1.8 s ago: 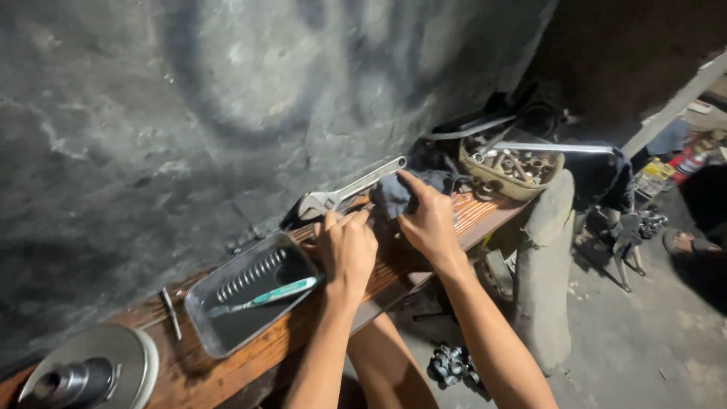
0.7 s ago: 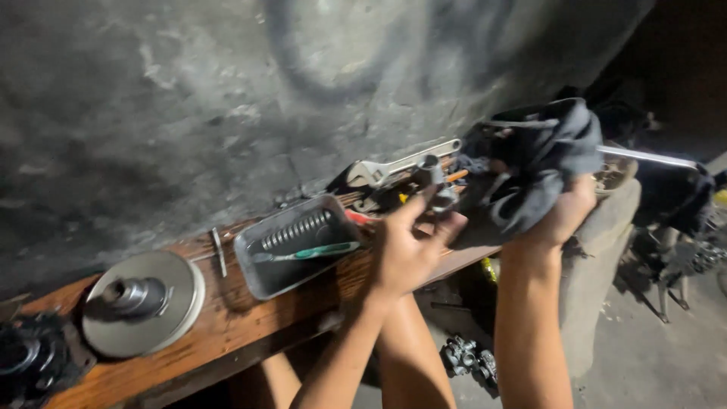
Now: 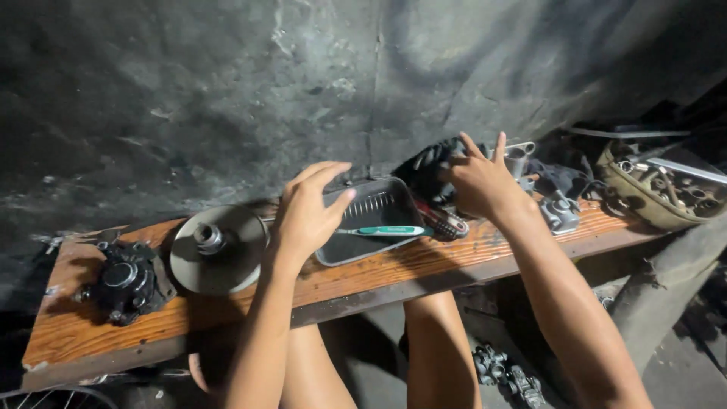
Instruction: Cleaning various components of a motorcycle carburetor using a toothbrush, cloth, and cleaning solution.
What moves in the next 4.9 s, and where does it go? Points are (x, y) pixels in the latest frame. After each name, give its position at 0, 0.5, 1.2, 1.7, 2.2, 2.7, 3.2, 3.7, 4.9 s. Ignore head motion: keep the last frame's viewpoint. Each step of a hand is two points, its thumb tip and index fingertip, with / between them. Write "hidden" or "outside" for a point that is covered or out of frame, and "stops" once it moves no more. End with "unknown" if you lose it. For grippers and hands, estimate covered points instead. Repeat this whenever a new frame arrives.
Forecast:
teal and white toothbrush: (375, 231) (375, 231) (393, 199) (419, 191) (375, 210) (387, 213) (371, 216) (367, 209) (367, 235)
long metal coil spring: (367, 204) (367, 204) (356, 204) (356, 209) (337, 213) (337, 216) (344, 212) (350, 213) (335, 196)
left hand: (350, 191)/(350, 166) (342, 225)/(315, 192) (325, 203)/(330, 192) (348, 224)/(339, 214) (349, 221)/(340, 206) (343, 227)/(332, 207) (339, 202)/(323, 184) (357, 210)/(348, 189) (314, 195)/(296, 180)
right hand: (461, 193)/(450, 183) (409, 212)/(404, 202) (422, 210)/(422, 189) (444, 209)/(444, 186) (405, 235)/(396, 209) (416, 237)/(410, 214) (402, 244)/(394, 219) (402, 235)/(397, 209) (410, 219)/(413, 216)

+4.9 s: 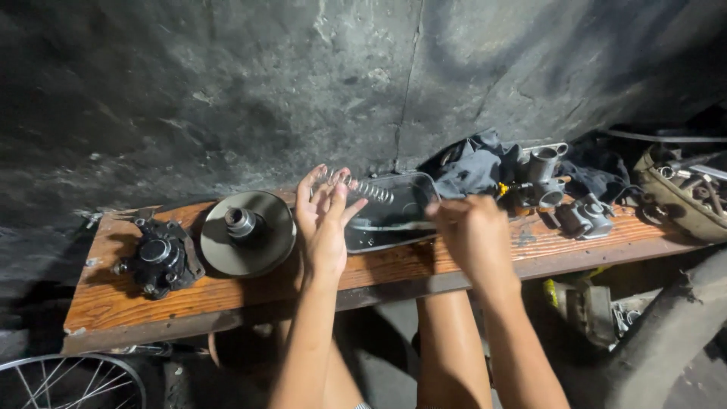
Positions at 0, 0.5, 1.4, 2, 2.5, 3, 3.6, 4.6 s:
dark gray cloth: (470, 166) (464, 140) (443, 163) (363, 227) (364, 218) (416, 202) (372, 188) (405, 211)
teal and white toothbrush: (398, 226) (441, 226) stops
long metal coil spring: (361, 187) (397, 181) hidden hidden hidden (408, 198) (369, 170) (372, 192)
left hand: (342, 186)/(324, 170) (376, 177)/(359, 159) (449, 188)/(415, 146) (286, 197)/(356, 210) (305, 196)/(361, 193) (435, 218)/(406, 172) (407, 206)/(383, 180) (386, 192)/(377, 175)
right hand: (435, 214)/(438, 212) (496, 133)/(497, 117) (459, 174)/(437, 193) (379, 263)/(376, 211) (385, 268)/(380, 207) (449, 185)/(440, 182) (409, 205)/(404, 174) (442, 193)/(421, 191)

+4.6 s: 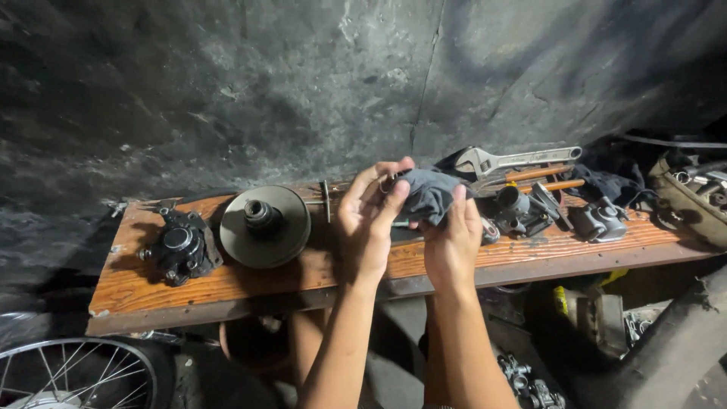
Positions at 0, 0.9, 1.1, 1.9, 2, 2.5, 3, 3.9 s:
dark gray cloth: (429, 195) (451, 255) (452, 242) (501, 262) (501, 268) (454, 290) (512, 354) (677, 222)
long metal coil spring: (395, 181) (415, 236) (419, 235) (439, 224) (444, 224) (445, 213) (537, 153) (521, 159)
left hand: (408, 182)/(400, 166) (424, 255)/(420, 222) (413, 247)/(410, 223) (470, 210)/(464, 214) (482, 219)/(463, 229) (458, 223)/(406, 211) (513, 165)/(524, 142) (428, 164)/(430, 155)
right hand: (461, 188)/(439, 186) (472, 232)/(460, 214) (482, 220)/(475, 207) (532, 240)/(543, 250) (560, 254)/(541, 255) (629, 293)/(567, 245) (574, 257)/(569, 235) (585, 156)/(617, 133)

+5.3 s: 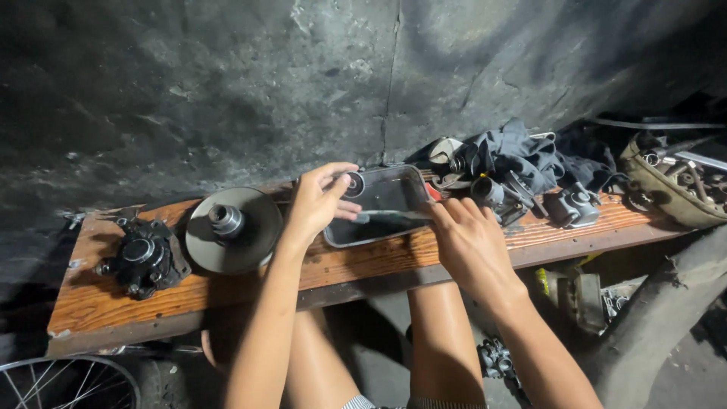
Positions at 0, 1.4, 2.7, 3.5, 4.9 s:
teal and white toothbrush: (398, 216) (414, 202) (397, 163) (379, 177) (374, 181)
left hand: (345, 177)/(357, 166) (362, 197)/(348, 156) (355, 203)/(330, 162) (352, 202)/(337, 153) (345, 192)/(325, 149)
right hand: (433, 229)/(432, 215) (432, 222)/(437, 211) (416, 171)/(413, 162) (397, 181)/(387, 177) (390, 184)/(382, 179)

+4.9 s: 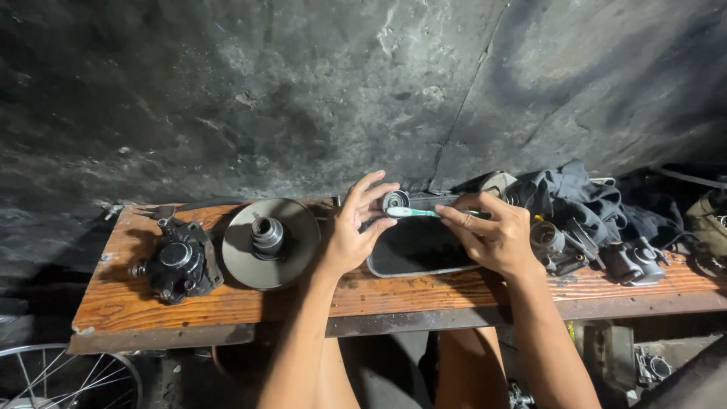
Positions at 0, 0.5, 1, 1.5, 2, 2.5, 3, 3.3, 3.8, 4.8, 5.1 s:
teal and white toothbrush: (432, 212) (429, 213) (432, 207) (439, 204) (430, 214) (441, 204) (456, 196) (449, 194) (430, 219) (435, 218) (440, 213)
small round metal carburetor cap: (395, 203) (396, 204) (396, 205) (398, 206) (393, 205) (396, 206) (388, 217) (394, 217) (390, 210) (397, 207) (389, 207)
left hand: (395, 219)/(381, 172) (396, 218)/(384, 175) (397, 219)/(384, 176) (401, 221)/(385, 180) (400, 220)/(378, 184) (402, 220)/(385, 193) (401, 233)/(385, 199) (399, 236)/(394, 196) (402, 225)/(397, 188) stops
right hand: (445, 216)/(439, 210) (447, 214)/(435, 211) (450, 213)/(436, 209) (458, 209)/(442, 204) (447, 215)/(434, 213) (459, 208)/(444, 205) (470, 203)/(464, 196) (461, 200)/(456, 196) (441, 219)/(451, 220) (450, 220)/(449, 217) (453, 218)/(453, 212)

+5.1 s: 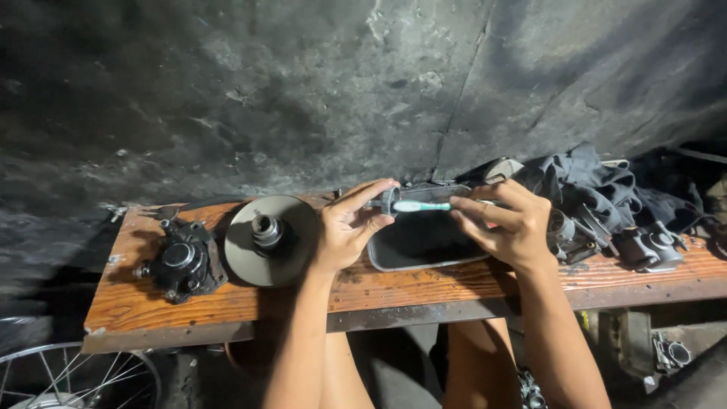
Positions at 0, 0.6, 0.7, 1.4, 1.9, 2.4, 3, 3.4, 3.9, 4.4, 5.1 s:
small round metal carburetor cap: (387, 202) (390, 197) (395, 204) (396, 201) (399, 201) (396, 201) (389, 195) (395, 200) (397, 206) (404, 212) (388, 201)
left hand: (400, 217)/(396, 186) (395, 210)/(393, 178) (395, 214)/(397, 184) (386, 204)/(400, 181) (398, 214)/(391, 179) (400, 217)/(392, 179) (390, 210)/(384, 173) (396, 211)/(391, 179) (390, 210)/(399, 184) (394, 211)/(409, 189) (369, 195)/(394, 179)

